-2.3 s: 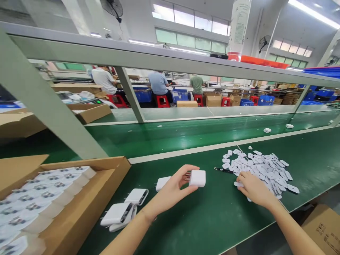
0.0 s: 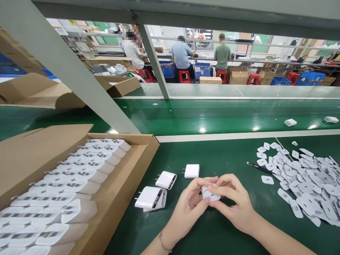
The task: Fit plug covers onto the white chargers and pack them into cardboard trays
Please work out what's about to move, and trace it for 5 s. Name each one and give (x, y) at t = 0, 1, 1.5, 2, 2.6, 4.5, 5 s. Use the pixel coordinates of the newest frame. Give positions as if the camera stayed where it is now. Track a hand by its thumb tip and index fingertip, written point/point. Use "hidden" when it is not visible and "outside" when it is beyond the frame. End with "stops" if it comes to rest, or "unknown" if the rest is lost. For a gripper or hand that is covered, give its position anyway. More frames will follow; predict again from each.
white charger: (210, 193) (216, 183) (215, 184) (216, 186) (220, 184) hidden hidden
white charger: (290, 123) (290, 123) (290, 123) (290, 123) (290, 123) (221, 124) (231, 149)
white plug cover: (212, 193) (218, 187) (216, 190) (218, 191) (221, 186) hidden hidden
left hand: (210, 195)/(213, 188) (215, 190)/(214, 174) (216, 191)/(215, 178) (217, 190)/(215, 180) (217, 183)/(218, 180) unknown
right hand: (212, 201)/(207, 189) (222, 185)/(214, 177) (219, 190)/(212, 188) (222, 185)/(212, 186) (222, 181)/(215, 183) (217, 124)/(217, 121) outside

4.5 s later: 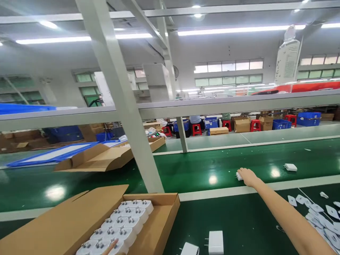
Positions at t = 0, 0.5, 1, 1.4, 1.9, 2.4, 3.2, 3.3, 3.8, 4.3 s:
white charger: (240, 176) (259, 207) outside outside outside outside outside outside outside outside
white plug cover: hidden hidden hidden (307, 250) (260, 235) outside outside outside outside hidden
right hand: (235, 175)/(234, 173) outside outside/(337, 224) outside/(297, 246) (262, 243)/(255, 231) outside outside/(248, 238) outside/(246, 240) outside/(250, 247) outside

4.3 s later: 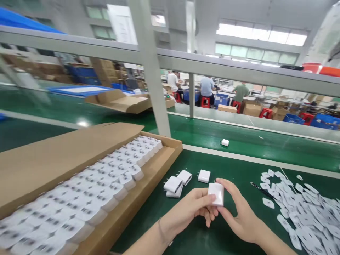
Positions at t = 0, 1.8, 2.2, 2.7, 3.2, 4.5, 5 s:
white charger: (225, 142) (216, 186) (237, 184) (226, 183) (222, 184) (225, 185) (225, 180)
left hand: (218, 195)/(220, 205) (233, 194)/(231, 189) (246, 191)/(243, 181) (229, 186)/(231, 178) (225, 189)/(226, 182) (223, 186)/(227, 180) (223, 184)/(223, 174)
right hand: (222, 209)/(219, 182) (230, 189)/(219, 178) (285, 194)/(288, 198) (288, 195)/(285, 194) (283, 190)/(278, 180) (226, 194)/(225, 188) (229, 182)/(224, 173)

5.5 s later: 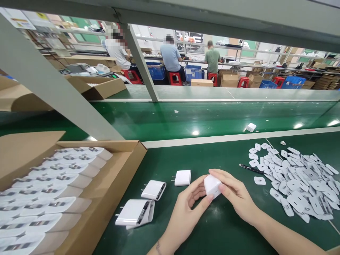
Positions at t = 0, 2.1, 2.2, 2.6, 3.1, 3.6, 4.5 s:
white charger: (212, 186) (60, 195) (62, 198) hidden hidden hidden hidden
white charger: (251, 127) (214, 131) (211, 132) (191, 142) outside (229, 216) (194, 190)
white plug cover: hidden hidden hidden hidden hidden (277, 165) (220, 174)
left hand: (212, 194)/(210, 176) (77, 184)/(83, 185) (58, 200)/(77, 198) (91, 190)/(105, 177) (244, 245)/(241, 223) (221, 199)/(221, 183) (209, 195)/(208, 181)
right hand: (218, 186)/(209, 174) (222, 132)/(214, 127) (220, 133)/(211, 130) (204, 149)/(196, 139) (277, 173)/(267, 163) (273, 166)/(272, 165) (222, 174)/(213, 172)

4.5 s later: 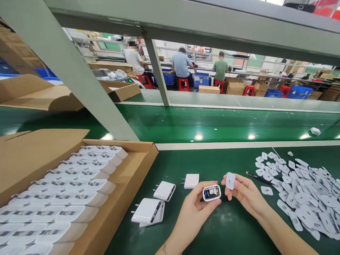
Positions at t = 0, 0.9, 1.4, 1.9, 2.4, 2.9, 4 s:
white charger: (211, 193) (216, 198) (218, 200) (220, 198) (221, 200) (221, 200) (227, 187)
white plug cover: (230, 181) (233, 177) (222, 198) (222, 197) (221, 200) (221, 200) (229, 190)
left hand: (220, 200)/(218, 186) (221, 204)/(224, 191) (222, 205)/(226, 192) (221, 201)/(225, 186) (220, 200)/(226, 187) (221, 201)/(226, 188) (217, 187)/(215, 178)
right hand: (232, 181)/(224, 178) (236, 174)/(228, 172) (225, 204)/(217, 197) (227, 204)/(219, 192) (225, 209)/(218, 196) (225, 207)/(219, 193) (234, 184)/(224, 182)

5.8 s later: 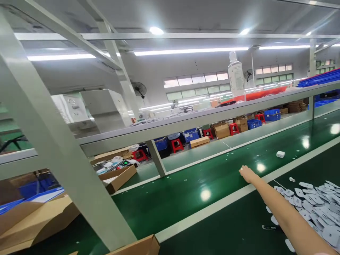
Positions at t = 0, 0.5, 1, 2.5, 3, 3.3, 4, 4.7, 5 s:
white charger: hidden (277, 254) outside outside outside outside outside outside outside
white plug cover: hidden hidden hidden (251, 248) (268, 250) (260, 241) (261, 252) outside outside

